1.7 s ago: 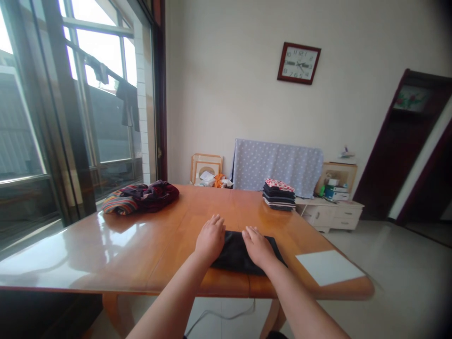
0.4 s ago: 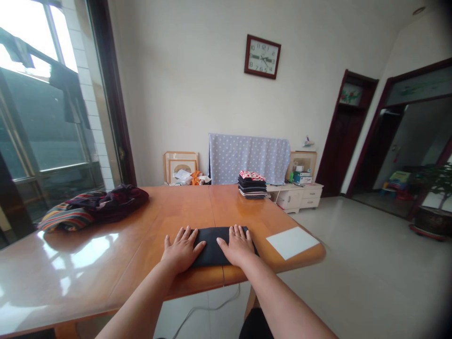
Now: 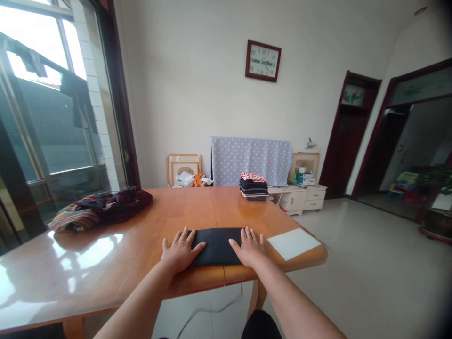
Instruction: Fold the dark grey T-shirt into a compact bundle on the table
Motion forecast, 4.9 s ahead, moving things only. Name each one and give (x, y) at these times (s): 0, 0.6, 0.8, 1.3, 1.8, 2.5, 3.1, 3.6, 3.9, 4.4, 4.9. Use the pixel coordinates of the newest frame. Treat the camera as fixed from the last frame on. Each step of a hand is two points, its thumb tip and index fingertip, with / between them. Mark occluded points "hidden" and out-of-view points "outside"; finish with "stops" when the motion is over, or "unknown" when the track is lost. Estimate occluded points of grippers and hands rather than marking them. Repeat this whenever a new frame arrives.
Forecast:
dark grey T-shirt: (218, 247) (216, 246) (222, 248) (220, 248) (219, 248) (215, 248) (221, 247) (219, 246) (217, 246) (217, 253) (218, 260)
left hand: (203, 244)/(195, 232) (203, 228)/(193, 220) (223, 237)/(215, 227) (212, 244)/(201, 233) (211, 244)/(201, 233) (212, 244)/(200, 233) (212, 245)/(201, 233) (212, 258)/(214, 248) (207, 267)/(215, 255) (193, 247)/(202, 243) (188, 274)/(203, 253)
right hand: (232, 239)/(244, 229) (233, 240)/(244, 229) (233, 241)/(244, 230) (233, 241)/(243, 230) (224, 229)/(233, 220) (217, 240)/(224, 229) (238, 247)/(246, 235) (241, 235)/(242, 225) (237, 234)/(236, 222) (237, 258)/(234, 245) (252, 269)/(238, 248)

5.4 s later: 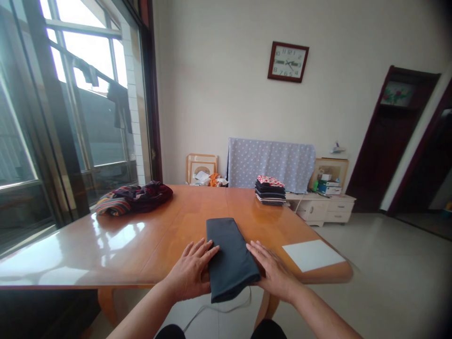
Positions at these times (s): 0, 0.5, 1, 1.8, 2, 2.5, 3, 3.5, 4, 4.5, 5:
dark grey T-shirt: (230, 254) (231, 250) (229, 249) (224, 229) (224, 230) (225, 230) (230, 232) (232, 231) (226, 235) (225, 231) (222, 235)
left hand: (213, 286)/(220, 248) (214, 276)/(229, 258) (215, 269)/(226, 254) (212, 212)/(213, 229) (218, 223)/(215, 225) (211, 220)/(206, 219) (229, 226)/(231, 220) (232, 227)/(231, 220) (230, 228)/(231, 219) (224, 226)/(227, 219) (221, 222)/(220, 217)
right hand: (251, 282)/(248, 247) (252, 277)/(247, 246) (251, 263)/(237, 247) (234, 221)/(234, 231) (234, 220)/(235, 232) (234, 219)/(235, 231) (234, 218)/(234, 230) (241, 214)/(239, 222) (221, 216)/(225, 214) (222, 217)/(226, 214) (221, 223)/(225, 218)

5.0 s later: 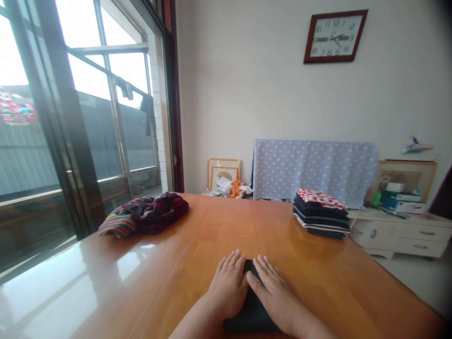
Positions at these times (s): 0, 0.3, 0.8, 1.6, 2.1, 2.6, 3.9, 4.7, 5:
dark grey T-shirt: (250, 299) (249, 303) (254, 301) (255, 305) (258, 305) (266, 279) (250, 249) (258, 279) (260, 281)
left hand: (249, 275)/(246, 258) (249, 270)/(246, 263) (246, 268)/(243, 268) (250, 275)/(247, 266) (252, 282)/(251, 273) (218, 233)/(237, 239) (242, 258)/(245, 241) (234, 250)/(237, 249) (235, 263)/(238, 259)
right hand: (249, 277)/(254, 260) (250, 280)/(255, 262) (262, 272)/(263, 260) (265, 282)/(264, 272) (272, 287)/(263, 254) (286, 264)/(271, 260) (280, 254)/(278, 256) (274, 259)/(270, 259) (275, 263)/(272, 260)

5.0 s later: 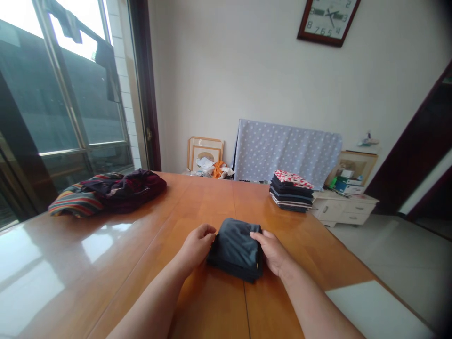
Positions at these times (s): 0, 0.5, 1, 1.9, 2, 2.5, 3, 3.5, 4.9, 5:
left hand: (214, 236)/(217, 233) (220, 260)/(228, 237) (212, 263)/(221, 243) (213, 258)/(217, 250) (213, 257)/(216, 250) (209, 258)/(215, 250) (212, 247)/(221, 240) (246, 268)/(242, 239) (228, 219)/(228, 218) (228, 213)/(229, 213)
right hand: (251, 233)/(248, 232) (256, 230)/(259, 218) (247, 266)/(241, 259) (240, 255)/(236, 251) (240, 258)/(235, 253) (240, 257)/(233, 259) (250, 237)/(245, 238) (248, 242)/(244, 229) (242, 269)/(240, 239) (242, 273)/(239, 242)

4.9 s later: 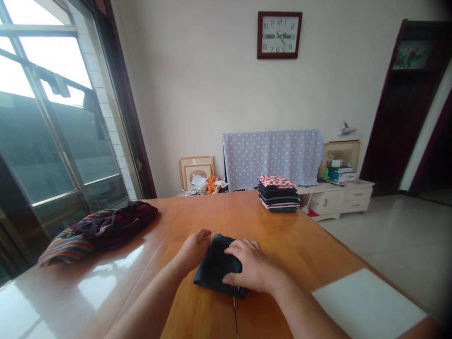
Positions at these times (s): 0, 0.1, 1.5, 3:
left hand: (212, 237)/(214, 235) (213, 230)/(216, 230) (225, 254)/(225, 241) (198, 236)/(207, 236)
right hand: (226, 286)/(225, 255) (226, 291)/(224, 258) (229, 280)/(225, 256) (219, 244)/(224, 236)

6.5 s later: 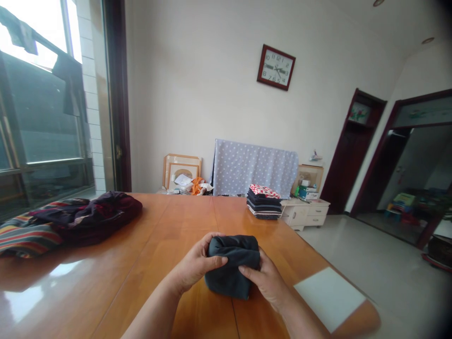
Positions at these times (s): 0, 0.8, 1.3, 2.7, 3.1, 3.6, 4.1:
dark grey T-shirt: (232, 266) (241, 256) (239, 273) (229, 272) (232, 272) (226, 269) (227, 271)
left hand: (226, 259)/(226, 240) (223, 252)/(227, 239) (222, 244)/(232, 250) (202, 240)/(196, 240) (198, 253)/(193, 245) (199, 247)/(198, 240) (205, 238)/(206, 235)
right hand: (243, 267)/(243, 245) (250, 260)/(248, 245) (248, 257)/(238, 252) unknown

